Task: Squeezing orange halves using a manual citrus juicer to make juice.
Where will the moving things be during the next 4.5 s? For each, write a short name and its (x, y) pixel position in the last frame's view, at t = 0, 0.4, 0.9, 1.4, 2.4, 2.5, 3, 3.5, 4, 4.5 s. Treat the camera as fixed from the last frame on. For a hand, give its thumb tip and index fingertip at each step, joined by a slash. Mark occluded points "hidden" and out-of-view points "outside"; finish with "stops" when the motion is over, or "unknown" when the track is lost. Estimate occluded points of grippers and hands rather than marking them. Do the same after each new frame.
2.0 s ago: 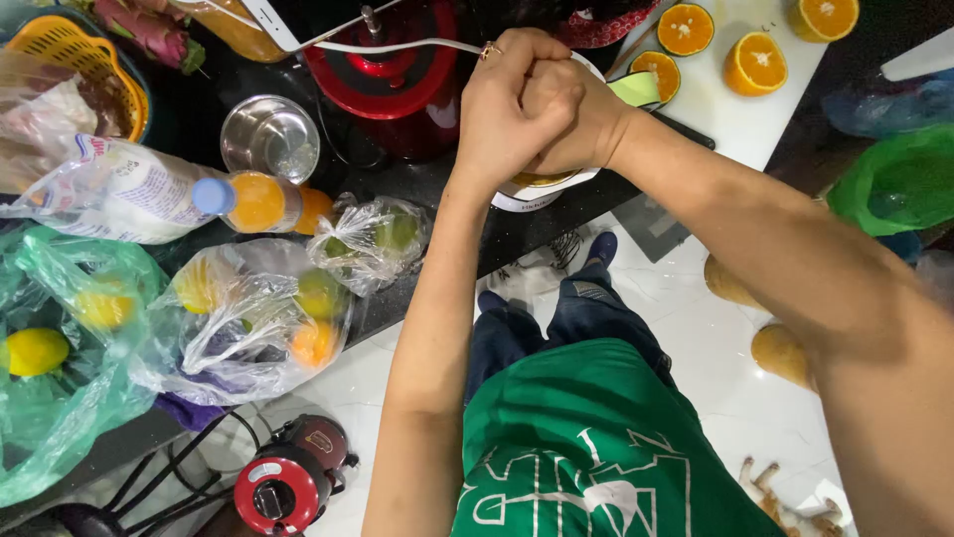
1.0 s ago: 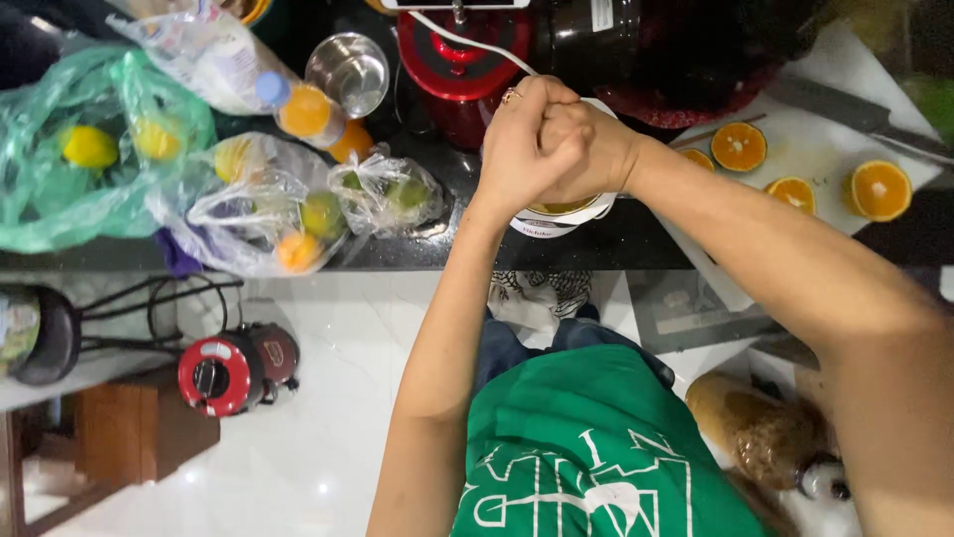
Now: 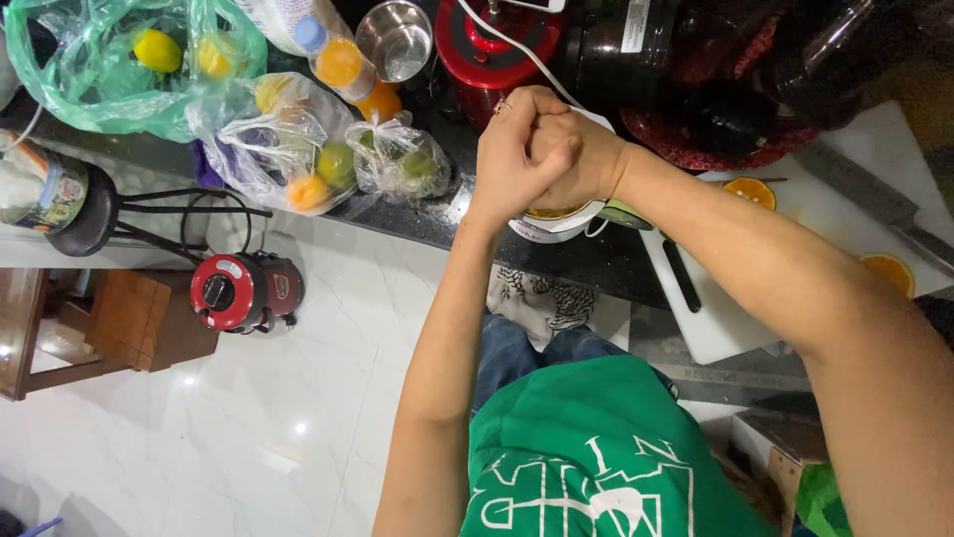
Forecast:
orange half: hidden hidden hidden (539, 190) (521, 160) (522, 162) (525, 169) (532, 167) (535, 163) (555, 156)
left hand: (573, 145)/(556, 112) (572, 145)/(555, 110) (573, 143)/(565, 104) (570, 165)/(579, 122) (498, 224)/(498, 213) (502, 214)/(504, 200) (482, 191)/(473, 184) (485, 206)/(486, 178) (485, 215)/(485, 190) (481, 224)/(482, 200)
right hand: (517, 187)/(520, 171) (517, 185)/(518, 170) (517, 182)/(521, 160) (527, 189)/(523, 155) (505, 162)/(514, 143) (505, 163)/(514, 146) (512, 171)/(513, 150) (520, 164)/(524, 147) (525, 158)/(529, 144) (549, 134)/(555, 125)

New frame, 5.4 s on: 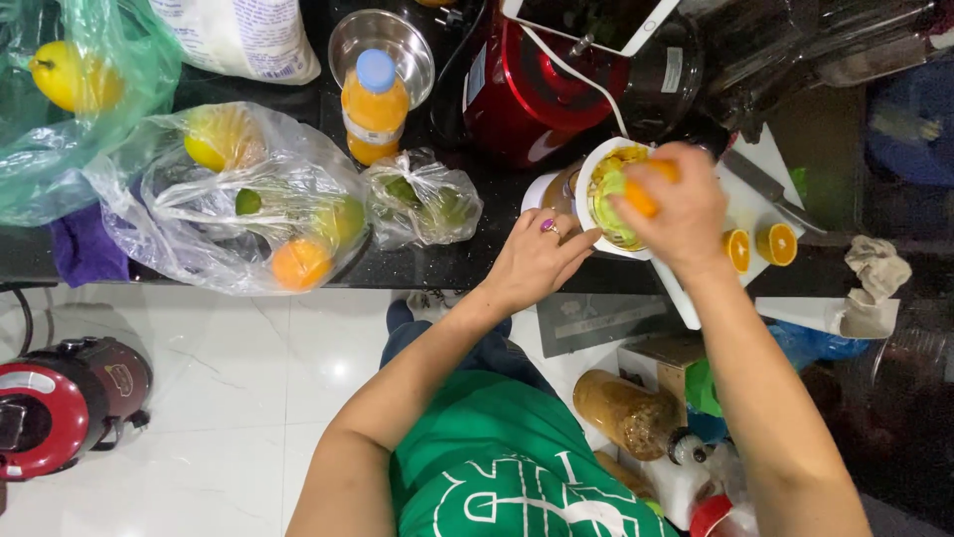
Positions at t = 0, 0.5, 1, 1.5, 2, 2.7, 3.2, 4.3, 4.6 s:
orange half: (648, 186) (635, 193) (633, 197) (631, 197) (628, 204) hidden hidden hidden hidden
left hand: (586, 255)/(599, 232) (591, 253)/(595, 234) (592, 252)/(591, 238) (593, 255)/(597, 241) (632, 195)/(632, 180) (714, 221)/(703, 218) (711, 224)/(706, 222) (698, 228)/(704, 228) (691, 224)/(696, 225)
right hand: (619, 196)/(632, 173) (616, 199)/(616, 171) (610, 198)/(617, 178) (613, 186)/(619, 181) (616, 192)/(624, 185) (599, 203)/(627, 171) (619, 201)/(643, 184) (610, 206)/(634, 198) (606, 205)/(619, 198)

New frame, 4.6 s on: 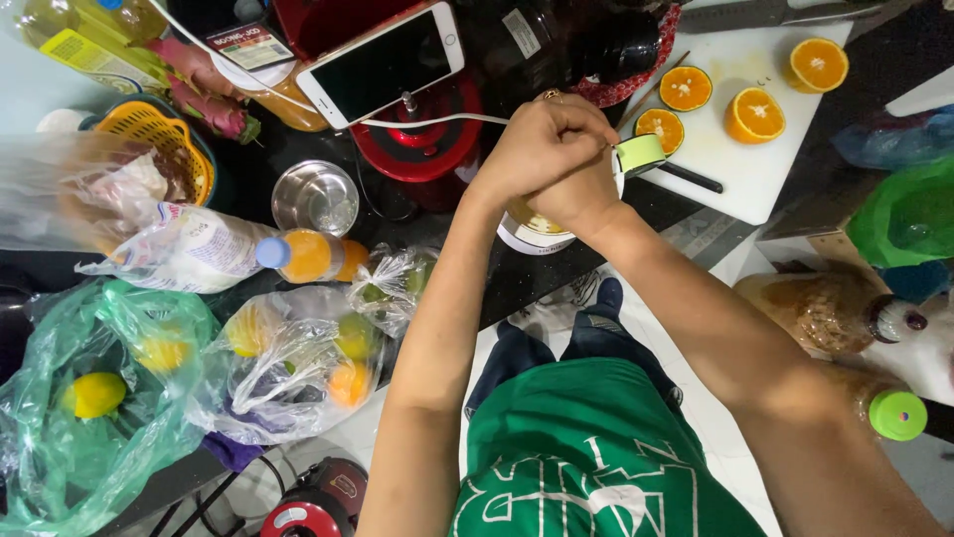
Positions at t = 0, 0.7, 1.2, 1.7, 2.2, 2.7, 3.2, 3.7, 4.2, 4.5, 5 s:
left hand: (593, 146)/(607, 139) (592, 153)/(612, 146) (588, 157)/(604, 150) (608, 137)/(620, 133) (611, 140)/(624, 133) (608, 145)/(618, 139) (604, 149)/(614, 143) (593, 136)/(607, 126) (574, 143)/(579, 108) (465, 233)/(467, 218) (516, 308)/(522, 298)
right hand: (520, 169)/(529, 156) (523, 165)/(535, 157) (519, 172)/(530, 160) (527, 178)/(532, 151) (530, 170)/(542, 137) (522, 168)/(539, 138) (518, 168)/(535, 138) (522, 187)/(532, 152) (523, 177)/(521, 145) (508, 165)/(517, 160) (515, 169)/(523, 152)

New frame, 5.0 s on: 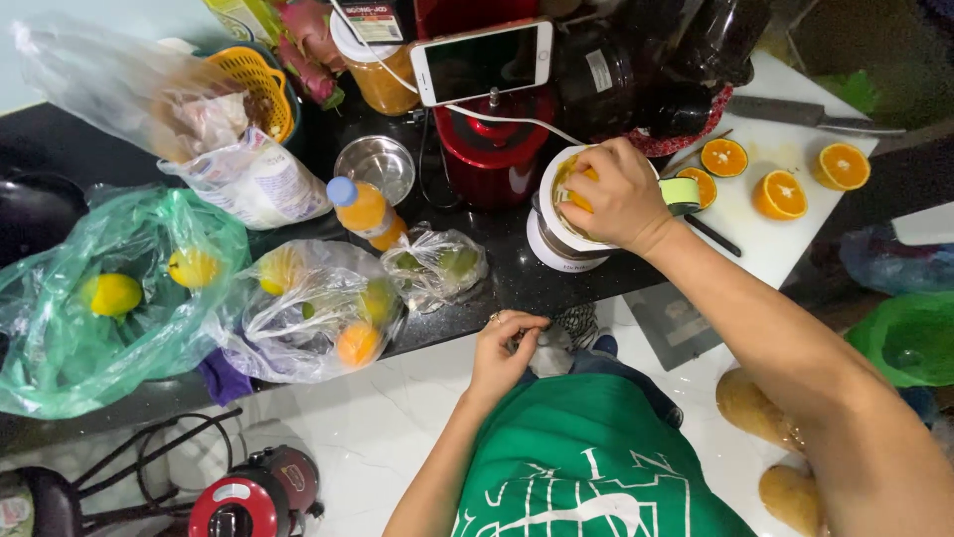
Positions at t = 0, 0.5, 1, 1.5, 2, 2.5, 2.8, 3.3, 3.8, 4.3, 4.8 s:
orange half: (581, 186) (585, 185) (612, 181) (838, 181) (907, 228) hidden hidden hidden hidden hidden hidden
orange half: (780, 195) (780, 195) (780, 195) (780, 195) (780, 195) (780, 195) (885, 132) (855, 99) (521, 140) hidden hidden
left hand: (535, 331)/(543, 322) (541, 352)/(550, 342) (551, 360)/(561, 353) (594, 346)/(606, 339) (759, 269)/(770, 246) (790, 208)/(811, 145) (767, 200)/(789, 123) (763, 197)/(729, 106) (541, 172)/(506, 133) (639, 118)/(637, 85) (652, 126)/(650, 121)
right hand: (564, 201)/(575, 187) (565, 184)/(574, 179) (602, 155)/(609, 151) (926, 156)/(879, 144) outside/(940, 207) outside (899, 201)/(892, 198) (721, 129)/(706, 88) (554, 159)/(551, 113) (560, 156)/(559, 108) (569, 156)/(575, 129)

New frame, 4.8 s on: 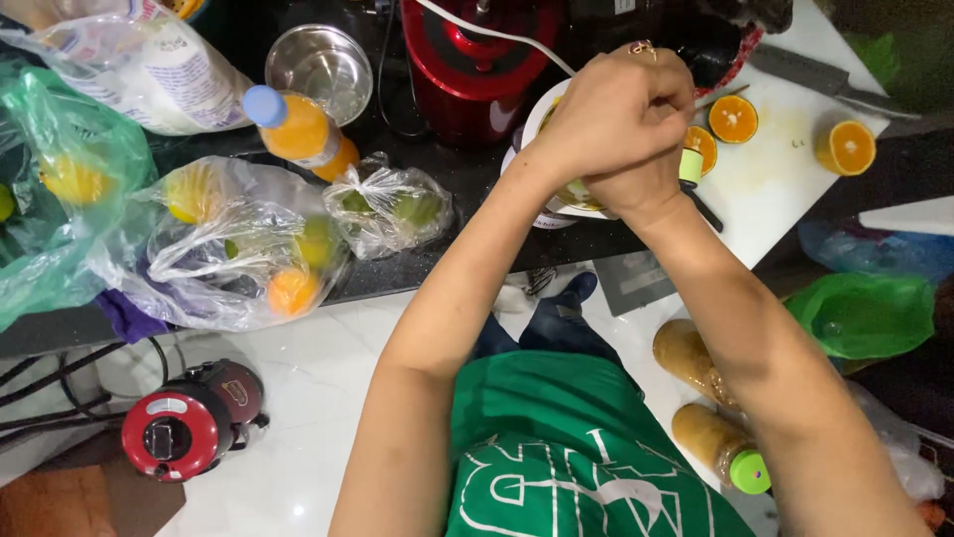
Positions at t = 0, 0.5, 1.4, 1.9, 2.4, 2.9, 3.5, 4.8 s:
left hand: (680, 119)/(677, 109) (672, 115)/(676, 107) (672, 122)/(676, 113) (668, 123)/(674, 113) (665, 122)/(671, 109) (665, 123)/(669, 112) (665, 110)/(669, 98) (624, 90)/(620, 59)
right hand: (571, 132)/(583, 99) (571, 128)/(585, 98) (576, 127)/(593, 98) (573, 126)/(590, 102) (572, 131)/(582, 112) (570, 131)/(584, 118) (568, 140)/(583, 123) (566, 157)/(538, 122)

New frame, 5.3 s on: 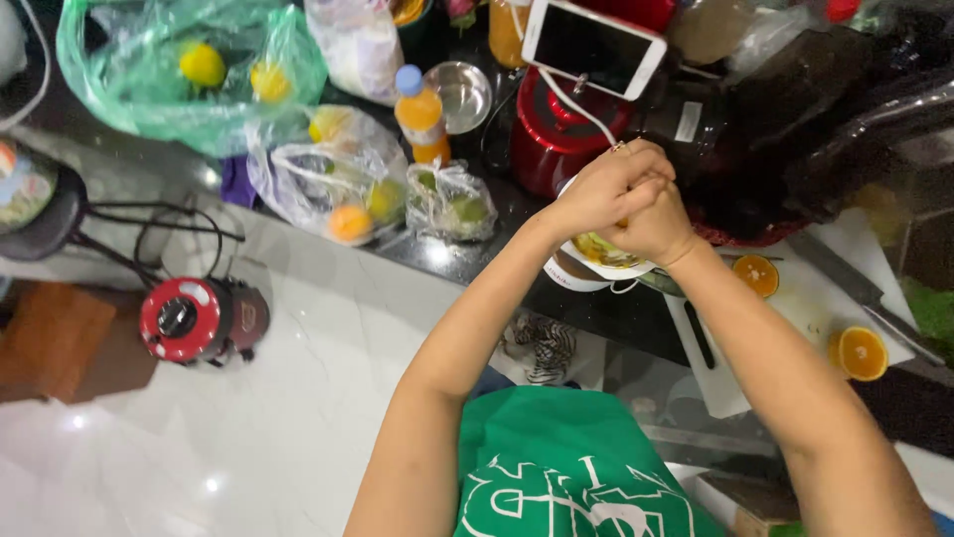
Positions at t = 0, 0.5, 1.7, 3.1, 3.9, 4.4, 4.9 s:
orange half: hidden hidden (599, 218) (619, 195) (595, 230) (601, 206) (606, 208)
left hand: (655, 189)/(665, 176) (653, 206)/(661, 209) (593, 233)/(605, 180) (556, 230)/(561, 210) (576, 232)/(585, 189) (559, 198)/(561, 170) (557, 198)/(562, 173)
right hand: (596, 220)/(602, 183) (592, 201)/(618, 171) (629, 199)/(639, 165) (596, 188)/(602, 179) (582, 220)/(587, 175) (589, 196)/(594, 191) (598, 194)/(604, 195)

